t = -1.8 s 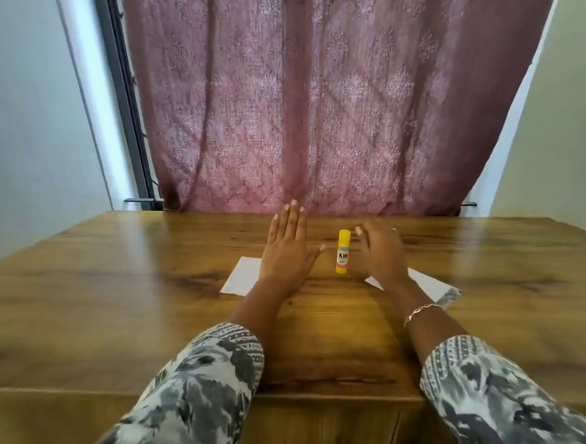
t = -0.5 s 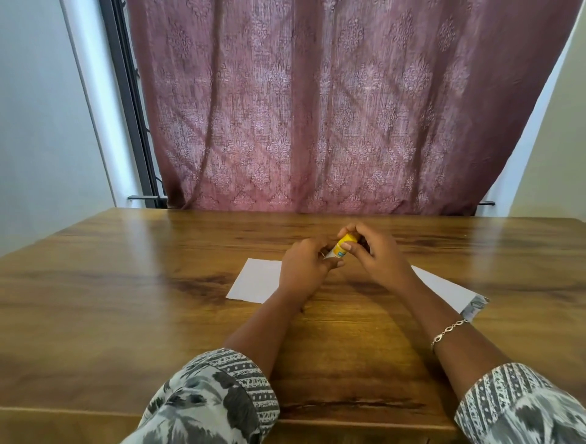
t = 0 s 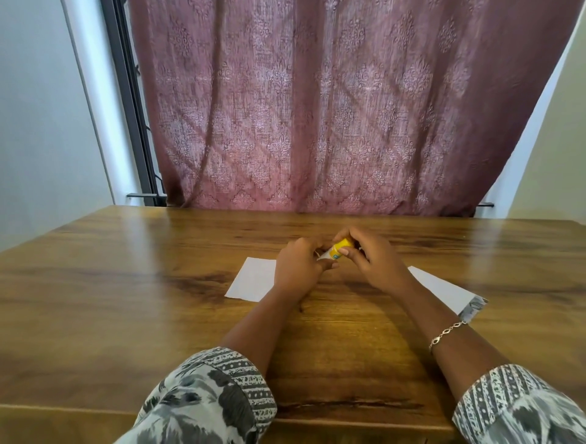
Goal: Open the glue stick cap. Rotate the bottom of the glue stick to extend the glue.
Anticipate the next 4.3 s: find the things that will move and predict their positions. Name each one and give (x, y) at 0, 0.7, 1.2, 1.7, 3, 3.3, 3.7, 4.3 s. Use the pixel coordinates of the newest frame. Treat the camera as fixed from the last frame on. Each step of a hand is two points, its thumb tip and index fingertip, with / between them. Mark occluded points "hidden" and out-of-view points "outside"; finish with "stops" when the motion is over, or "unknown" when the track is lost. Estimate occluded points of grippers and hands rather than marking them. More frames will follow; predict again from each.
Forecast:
glue stick: (329, 255) (328, 256) (328, 259) (328, 261) (323, 254) (323, 257) (320, 247) (324, 244)
yellow glue stick cap: (345, 244) (346, 246) (345, 249) (346, 252) (377, 260) stops
left hand: (340, 261)/(335, 246) (339, 261)/(332, 249) (337, 263)/(334, 250) (336, 263)/(336, 250) (333, 260)/(323, 247) (336, 261)/(324, 250) (335, 250)/(316, 243) (332, 244)/(322, 239)
right hand: (338, 249)/(333, 243) (337, 244)/(338, 241) (340, 250)/(338, 247) (340, 258)/(337, 248) (373, 268)/(369, 254) (371, 274)/(369, 258) (320, 274)/(321, 257) (317, 266)/(321, 259)

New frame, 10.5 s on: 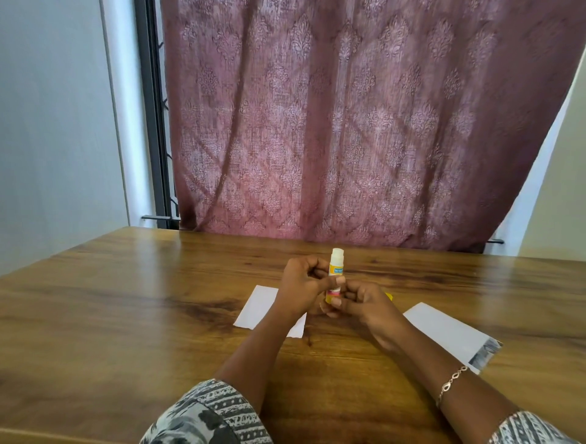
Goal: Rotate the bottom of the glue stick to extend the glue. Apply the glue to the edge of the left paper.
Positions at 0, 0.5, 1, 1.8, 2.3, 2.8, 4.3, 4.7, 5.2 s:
glue stick: (335, 276) (335, 273) (335, 274) (333, 275) (320, 285) (350, 264) (341, 279) stops
small plain white paper: (260, 308) (260, 308) (260, 308) (260, 308) (273, 316) (294, 319) (307, 311) (306, 314) (307, 318)
left hand: (343, 279)/(337, 273) (340, 276)/(338, 270) (339, 277)/(337, 270) (280, 271)/(278, 268) (291, 304)/(280, 290) (303, 322)/(309, 301) (309, 328)/(324, 315) stops
right hand: (327, 300)/(322, 292) (327, 300)/(324, 297) (325, 302)/(326, 298) (324, 285)/(314, 285) (312, 295)/(303, 295) (348, 272)/(340, 261) (330, 282)/(330, 279) (328, 283)/(331, 280) (326, 287)/(329, 282)

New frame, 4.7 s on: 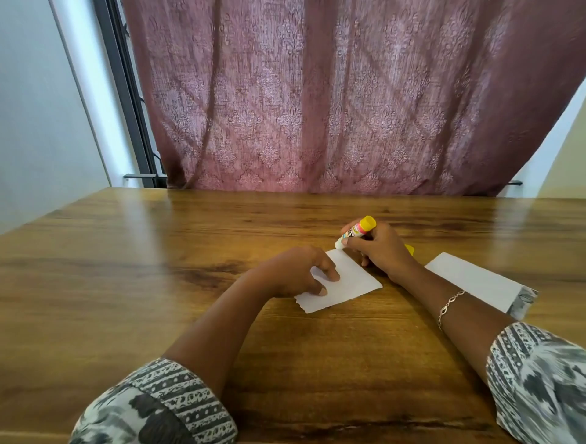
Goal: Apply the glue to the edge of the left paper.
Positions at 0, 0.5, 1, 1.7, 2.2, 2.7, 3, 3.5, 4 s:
glue stick: (355, 233) (354, 236) (362, 240) (374, 250) (384, 257) (398, 267) (402, 271) (408, 260) (380, 244)
small plain white paper: (336, 281) (338, 286) (339, 288) (343, 293) (345, 298) (347, 299) (346, 299) (341, 295) (333, 282)
left hand: (325, 288)/(339, 274) (324, 287)/(338, 275) (324, 288)/(338, 277) (327, 288)/(339, 276) (326, 288)/(338, 275) (325, 288)/(337, 276) (325, 287)/(337, 275) (331, 284)/(332, 265) (337, 272)/(317, 256)
right hand: (342, 238)/(344, 235) (339, 243)/(342, 237) (346, 247)/(347, 240) (357, 255)/(355, 246) (367, 264)/(366, 252) (379, 273)/(374, 263) (382, 276)/(378, 267) (392, 259)/(385, 257) (367, 244)/(363, 237)

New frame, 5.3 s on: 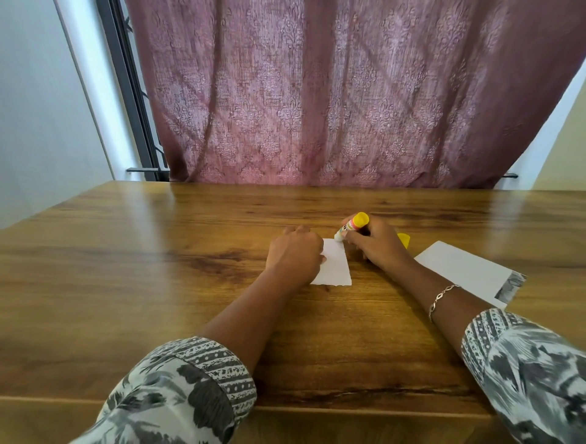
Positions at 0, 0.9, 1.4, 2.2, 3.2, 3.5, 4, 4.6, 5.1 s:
glue stick: (352, 227) (360, 240) (363, 253) (375, 250) (373, 234) (368, 230) (360, 229) (360, 231) (359, 234)
small plain white paper: (330, 263) (329, 262) (327, 261) (317, 262) (321, 262) stops
left hand: (322, 252)/(318, 243) (323, 253)/(319, 242) (322, 252)/(319, 241) (308, 250)/(323, 242) (325, 253)/(307, 243) stops
right hand: (341, 228)/(345, 224) (345, 241)/(344, 236) (349, 256)/(349, 244) (363, 248)/(358, 247) (363, 234)/(357, 230) (359, 230)/(353, 225) (352, 228)/(349, 225) (351, 231)/(349, 227) (349, 238)/(347, 237)

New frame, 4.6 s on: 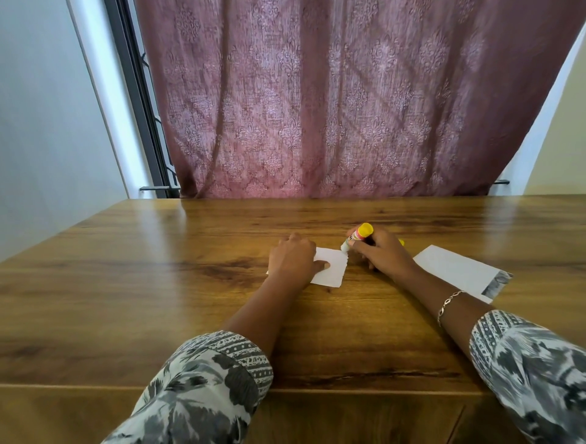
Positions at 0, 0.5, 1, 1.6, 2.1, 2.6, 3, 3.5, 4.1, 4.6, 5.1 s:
glue stick: (357, 237) (356, 240) (353, 248) (346, 262) (368, 238) (372, 235) (370, 237) (365, 239) (358, 243) (352, 251) (338, 266)
left hand: (327, 259)/(311, 248) (327, 260)/(311, 250) (327, 261)/(312, 251) (326, 259)/(312, 248) (302, 256)/(313, 249) (308, 264)/(316, 251) (322, 260)/(311, 247) stops
right hand: (349, 238)/(347, 234) (347, 244)/(345, 243) (342, 252)/(340, 250) (334, 269)/(328, 264) (360, 235)/(351, 237) (364, 231)/(357, 231) (359, 238)/(355, 234) (356, 239)/(355, 237) (350, 245)/(349, 239) (341, 255)/(337, 247) (327, 274)/(320, 264)

